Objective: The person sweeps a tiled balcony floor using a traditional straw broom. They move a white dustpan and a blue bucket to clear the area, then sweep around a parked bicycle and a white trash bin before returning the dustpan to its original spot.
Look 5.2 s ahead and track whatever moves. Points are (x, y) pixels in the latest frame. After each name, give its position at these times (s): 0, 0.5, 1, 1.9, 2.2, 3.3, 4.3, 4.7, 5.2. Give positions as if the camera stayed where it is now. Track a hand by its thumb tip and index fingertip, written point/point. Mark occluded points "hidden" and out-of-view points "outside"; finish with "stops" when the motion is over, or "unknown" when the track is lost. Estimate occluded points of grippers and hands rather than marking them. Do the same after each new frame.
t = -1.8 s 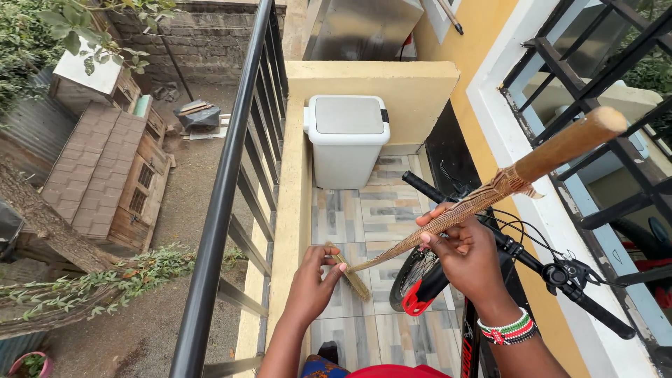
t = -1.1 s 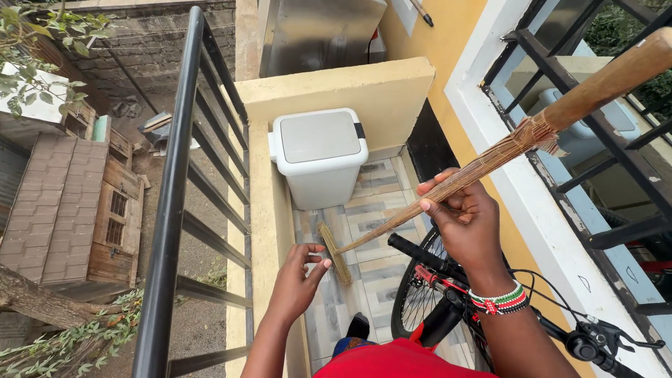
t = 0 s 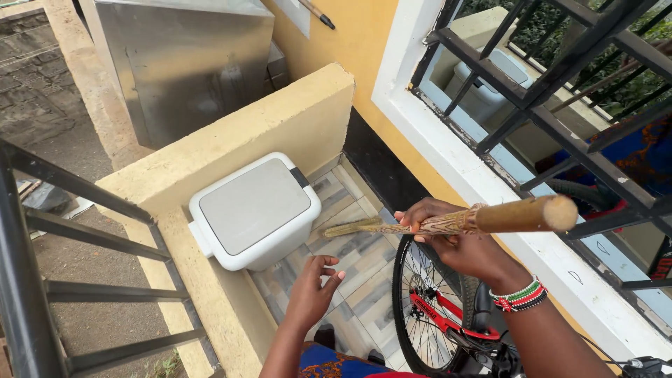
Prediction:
long wooden-handled broom: (410, 227) (400, 221) (429, 206) (430, 207) (407, 194) (413, 186) (415, 207) (429, 209) (384, 210)
left hand: (344, 272)/(335, 262) (406, 230)/(395, 204) (424, 215)/(424, 209) (426, 220)/(421, 214) (397, 204)/(397, 196) (415, 205)/(404, 184) (418, 225)/(408, 219) (432, 230)/(419, 224) (390, 226)/(381, 223)
right hand: (414, 237)/(416, 234) (408, 232)/(415, 198) (534, 207)/(523, 218) (548, 167)/(550, 215) (489, 190)/(488, 220) (482, 176)/(491, 200) (469, 184)/(478, 215) (525, 149)/(510, 168) (405, 152)/(413, 185)

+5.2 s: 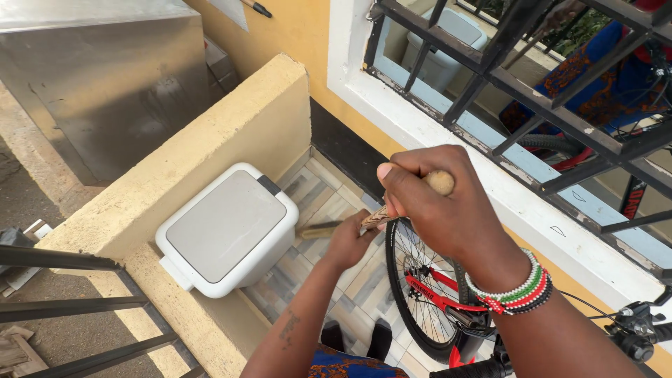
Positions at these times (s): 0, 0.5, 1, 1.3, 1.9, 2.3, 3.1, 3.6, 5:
long wooden-handled broom: (371, 222) (345, 209) (316, 201) (306, 197) (309, 184) (322, 181) (334, 192) (301, 214) (289, 265)
white trash bin with grey lid: (227, 230) (227, 230) (244, 230) (257, 225) (261, 226) (294, 193) (320, 168) stops
left hand: (380, 228)/(370, 226) (358, 222)/(352, 215) (271, 274)/(257, 272) (256, 280)/(240, 285) (233, 271)/(218, 279) (285, 242)/(262, 243) (349, 244)/(326, 226) (312, 225)/(306, 218) (305, 255)/(300, 250)
right hand: (382, 170)/(397, 205) (324, 224)/(331, 174) (309, 214)/(312, 194) (298, 211)/(305, 199) (299, 202)/(307, 192) (310, 198)/(318, 191) (318, 204)/(324, 202) (287, 207)/(278, 163) (302, 265)/(334, 288)

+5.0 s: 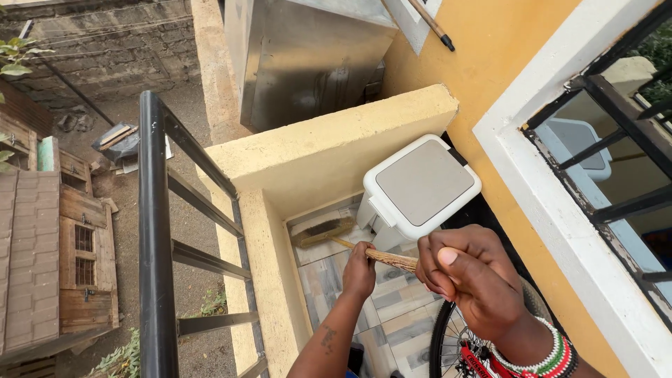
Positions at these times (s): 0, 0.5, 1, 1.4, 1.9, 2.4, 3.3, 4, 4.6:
long wooden-handled broom: (378, 255) (405, 260) (414, 299) outside (378, 370) outside outside outside outside
left hand: (374, 256)/(372, 250) (395, 254)/(391, 243) (407, 282)/(396, 276) (437, 339)/(420, 338) (406, 321)/(408, 308) (392, 377)/(380, 360) outside/(416, 341) outside outside
right hand: (450, 253)/(462, 288) (655, 287)/(657, 344) (486, 328)/(495, 365) outside outside outside outside outside outside

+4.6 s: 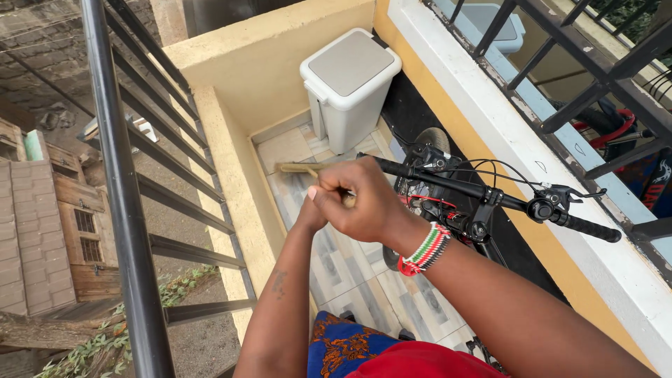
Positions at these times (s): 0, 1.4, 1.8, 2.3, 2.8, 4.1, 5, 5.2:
long wooden-handled broom: (312, 171) (447, 296) (384, 276) (470, 373) (414, 342) outside outside outside
left hand: (346, 194)/(350, 190) (409, 271)/(403, 255) (402, 274)/(401, 259) (443, 328)/(422, 306) (409, 306)/(398, 291) outside/(441, 372) outside outside
right hand: (314, 189)/(341, 203) outside (438, 340)/(462, 348) outside outside outside unknown

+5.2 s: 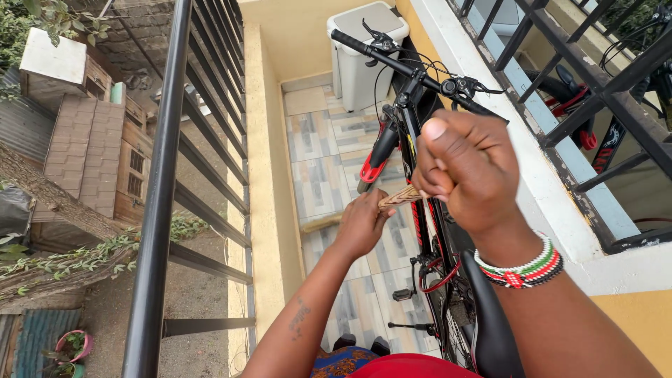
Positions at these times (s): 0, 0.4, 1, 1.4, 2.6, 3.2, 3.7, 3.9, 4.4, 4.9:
long wooden-handled broom: (388, 201) (386, 209) (408, 222) (363, 210) (344, 177) (301, 73) (306, 108) (304, 116) (336, 168) (328, 158)
left hand: (392, 210)/(384, 201) (390, 217)/(382, 203) (409, 229)/(403, 219) (363, 222)/(355, 196) (260, 166)/(269, 151) (185, 179)/(220, 159) (197, 181)/(231, 161) (199, 179)/(230, 158) (208, 164)/(235, 145) (206, 160)/(234, 144)
right hand: (433, 127)/(445, 174) (408, 184)/(430, 213) (499, 149)/(509, 200) (369, 187)/(388, 211) (399, 94)/(406, 140) (322, 28)/(335, 64) (319, 108)/(322, 120) (319, 110)/(325, 125) (384, 118)/(392, 146) (359, 139)/(366, 162)

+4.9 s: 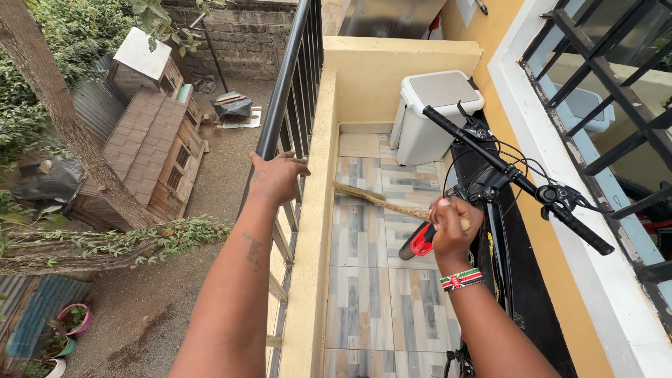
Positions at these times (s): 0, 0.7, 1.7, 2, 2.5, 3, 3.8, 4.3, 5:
long wooden-handled broom: (407, 211) (438, 272) (437, 172) (416, 173) (427, 212) (431, 177) (415, 133) (409, 107) (402, 79)
left hand: (281, 186)/(308, 175) (305, 198)/(329, 183) (461, 153)/(440, 91) (385, 240)/(374, 221) (392, 229)/(389, 223) (377, 229)/(371, 221) (373, 170)/(371, 165) (377, 152)/(376, 147) (376, 124)/(376, 116)
right hand: (444, 199)/(447, 224) (488, 237)/(516, 266) (426, 180)/(438, 165) (430, 164)/(435, 136) (433, 214)/(441, 195) (460, 153)/(480, 124) (431, 111)/(445, 94) (424, 75)/(432, 60) (419, 47)/(429, 32)

